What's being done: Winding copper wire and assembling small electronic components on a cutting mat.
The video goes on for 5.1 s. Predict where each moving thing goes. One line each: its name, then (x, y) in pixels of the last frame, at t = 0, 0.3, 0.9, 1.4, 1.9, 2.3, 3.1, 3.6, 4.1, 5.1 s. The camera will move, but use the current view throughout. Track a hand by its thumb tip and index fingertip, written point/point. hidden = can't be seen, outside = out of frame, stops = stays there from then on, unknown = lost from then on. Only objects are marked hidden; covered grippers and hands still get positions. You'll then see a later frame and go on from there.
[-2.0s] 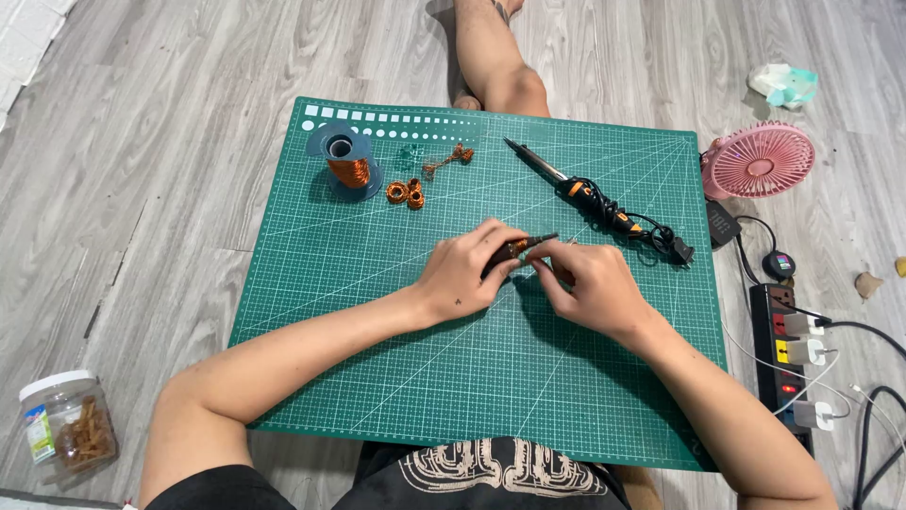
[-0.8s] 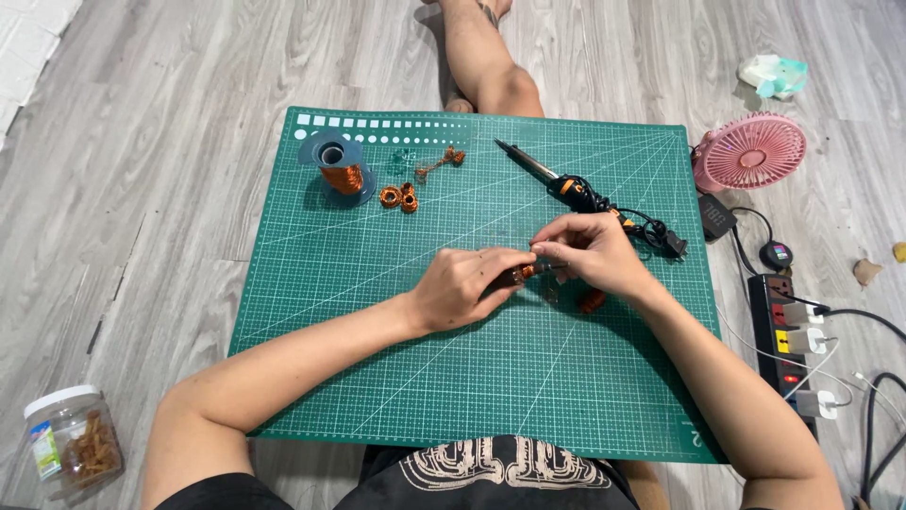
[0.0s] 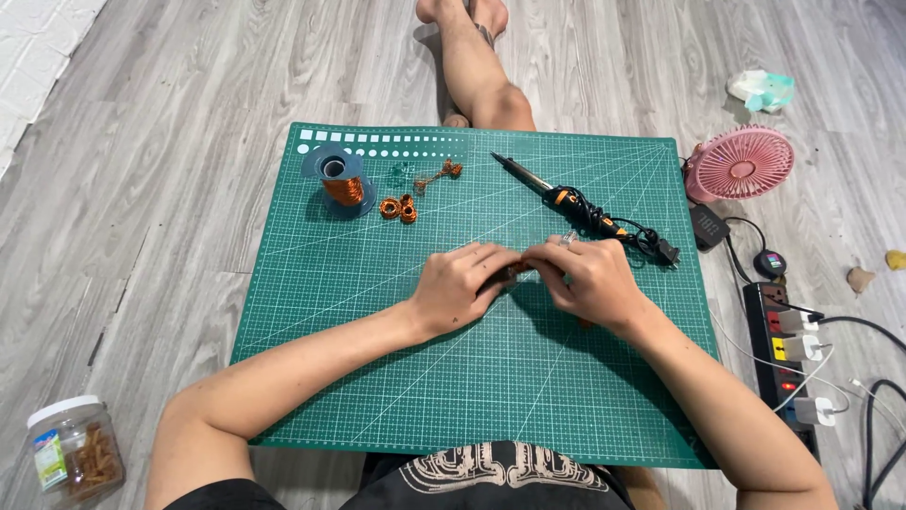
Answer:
dark-handled screwdriver wrapped with copper wire: (512, 269) (516, 280) (490, 245) (517, 284) (494, 248) (510, 277) (492, 247) (512, 285) (497, 252) (512, 278)
left hand: (509, 282)/(518, 253) (517, 295)/(526, 262) (501, 258)/(499, 229) (516, 297)/(525, 267) (499, 262)/(497, 235) (513, 293)/(517, 266) (501, 264)/(499, 234) (513, 299)/(522, 275) (504, 267)/(506, 240) (512, 295)/(520, 263)
right hand: (534, 262)/(528, 253) (534, 254)/(534, 246) (519, 278)/(514, 271) (535, 247)/(531, 240) (520, 279)/(513, 271) (533, 261)/(529, 253) (522, 277)/(515, 267) (533, 261)/(534, 253) (528, 264)/(521, 256) (531, 247)/(530, 238)

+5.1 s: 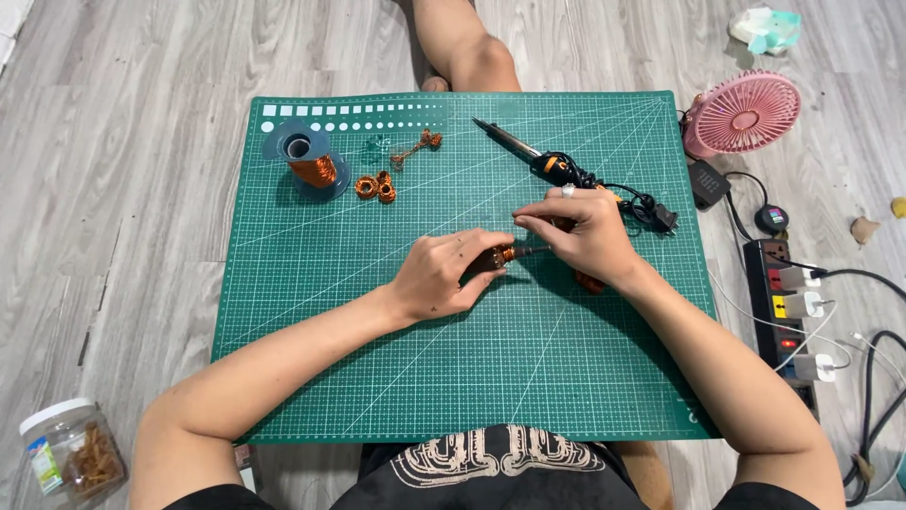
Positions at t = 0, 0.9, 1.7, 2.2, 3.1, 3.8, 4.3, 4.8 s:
right hand: (522, 220)/(520, 211) (524, 240)/(517, 230) (524, 224)/(528, 217) (522, 238)/(519, 227) (525, 249)/(515, 238) (522, 243)/(517, 235) (522, 247)/(515, 237) (523, 237)/(522, 230)

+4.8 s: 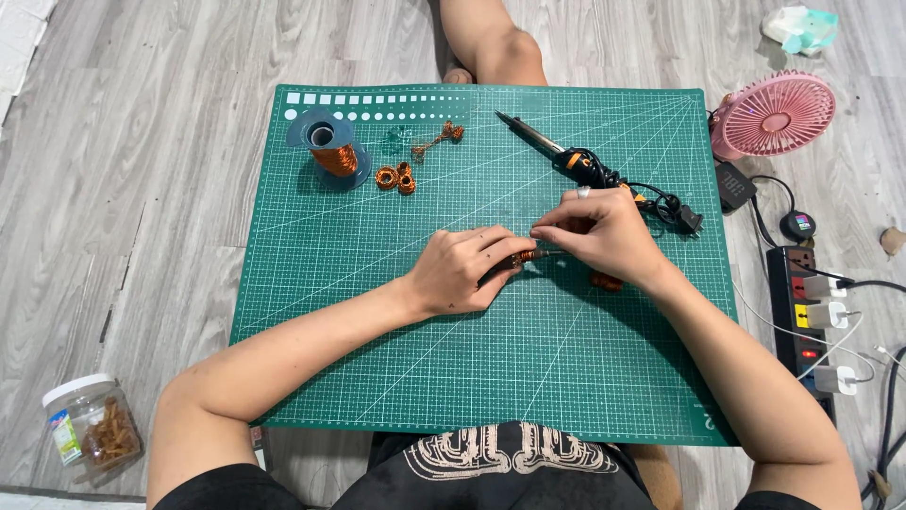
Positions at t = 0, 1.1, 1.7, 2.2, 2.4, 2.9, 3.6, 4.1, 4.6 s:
dark-handled screwdriver wrapped with copper wire: (518, 258) (514, 259) (503, 239) (509, 259) (511, 263) (510, 257) (506, 258) (511, 261) (502, 239)
left hand: (519, 270)/(531, 244) (524, 275)/(523, 249) (513, 247)/(514, 227) (515, 267)/(515, 246) (518, 272)/(517, 255) (520, 266)/(521, 248) (515, 264)/(510, 248) (518, 267)/(515, 248) (513, 247)/(508, 229)
right hand: (541, 233)/(540, 226) (540, 234)/(538, 224) (530, 260)/(525, 249) (535, 257)/(529, 244) (532, 241)/(532, 232) (533, 247)/(528, 237) (532, 257)/(526, 245) (536, 245)/(530, 235) (529, 255)/(526, 245)

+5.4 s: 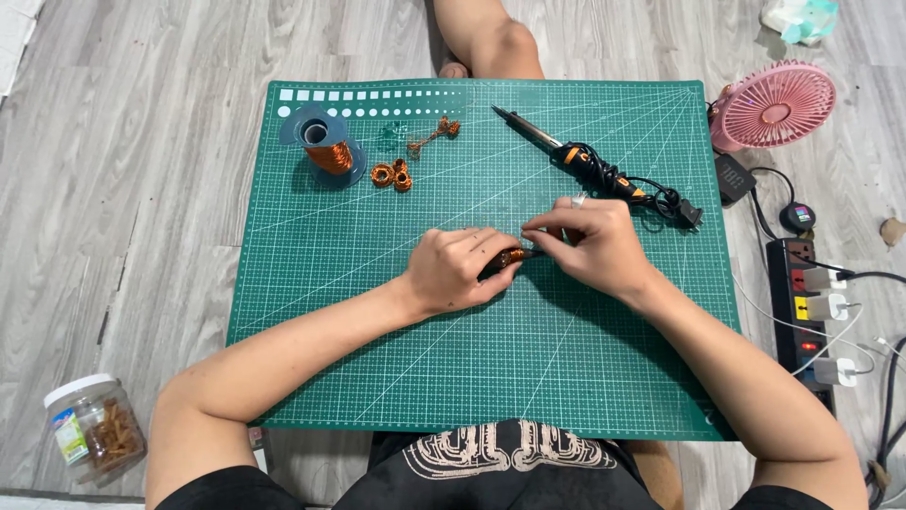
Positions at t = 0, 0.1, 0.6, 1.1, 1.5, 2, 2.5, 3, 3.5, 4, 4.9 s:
dark-handled screwdriver wrapped with copper wire: (510, 256) (509, 257) (496, 234) (498, 239) (500, 247) (506, 254) (498, 235) (507, 253) (511, 254) (496, 233) (510, 251)
left hand: (516, 264)/(512, 248) (517, 264)/(512, 248) (509, 243)/(506, 228) (510, 248)/(509, 229) (513, 254)/(508, 238) (516, 262)/(516, 239) (511, 246)/(506, 223) (516, 266)/(514, 239) (514, 265)/(521, 243) (507, 245)/(505, 222) (516, 262)/(522, 231)
right hand: (530, 233)/(530, 226) (531, 231)/(530, 224) (527, 250)/(521, 238) (525, 255)/(518, 245) (525, 244)/(521, 232) (532, 229)/(527, 222) (531, 251)/(523, 239) (531, 235)/(530, 224) (536, 230)/(530, 225) (527, 249)/(522, 238) (535, 224)/(533, 215)

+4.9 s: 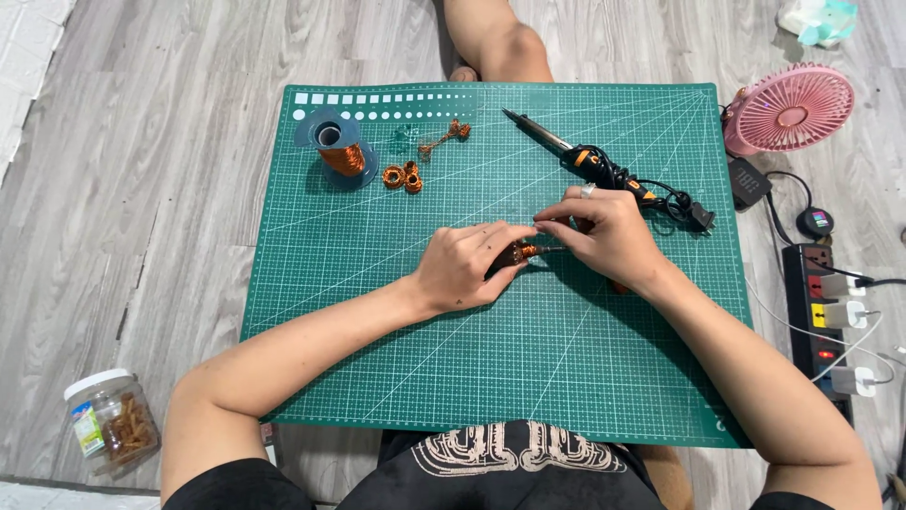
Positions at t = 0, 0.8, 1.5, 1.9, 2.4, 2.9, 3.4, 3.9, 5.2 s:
dark-handled screwdriver wrapped with copper wire: (520, 252) (505, 232) (520, 254) (518, 249) (513, 245) (518, 255) (517, 251) (512, 242) (497, 224)
left hand: (525, 263)/(531, 232) (514, 244)/(512, 223) (520, 264)/(528, 234) (524, 261)/(525, 237) (515, 257)/(518, 233) (519, 264)/(525, 239) (524, 261)/(525, 238) (515, 254)/(518, 228) (510, 235)/(504, 209)
right hand: (545, 225)/(542, 217) (537, 252)/(536, 245) (542, 231)/(541, 222) (547, 232)/(541, 229) (542, 256)/(535, 244) (544, 230)/(542, 221) (547, 233)/(538, 223) (542, 256)/(534, 243) (535, 236)/(529, 227)

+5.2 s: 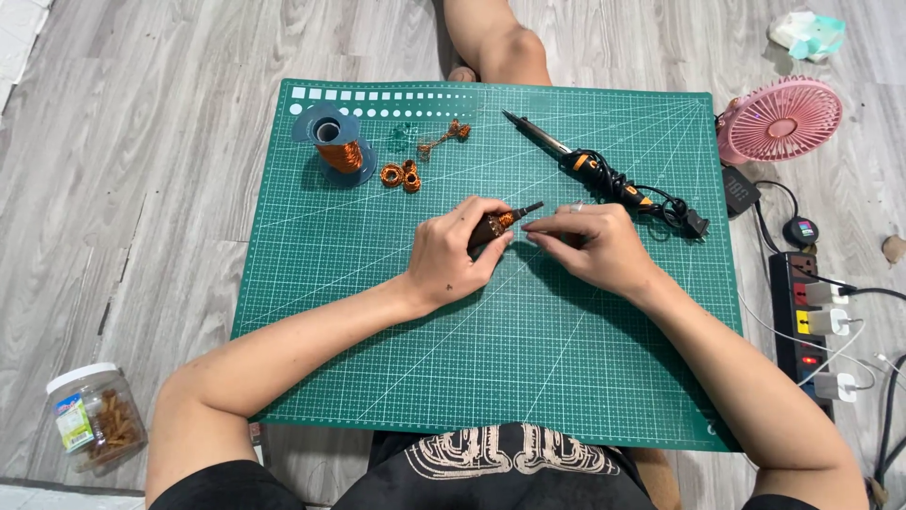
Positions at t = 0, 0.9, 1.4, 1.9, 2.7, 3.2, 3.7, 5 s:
dark-handled screwdriver wrapped with copper wire: (498, 224) (484, 210) (495, 226) (489, 211) (517, 261) (510, 241) (514, 254) (513, 252)
left hand: (511, 235)/(506, 209) (502, 219)/(495, 191) (509, 244)/(515, 218) (506, 223)/(499, 197) (520, 271)/(521, 246) (520, 253)/(522, 227) (519, 265)/(522, 242) (516, 263)/(517, 237)
right hand: (535, 237)/(530, 228) (537, 253)/(513, 238) (548, 236)/(529, 223) (550, 242)/(529, 230) (543, 233)/(533, 220) (543, 242)/(538, 229) (544, 249)/(538, 237) (541, 245)/(531, 233)

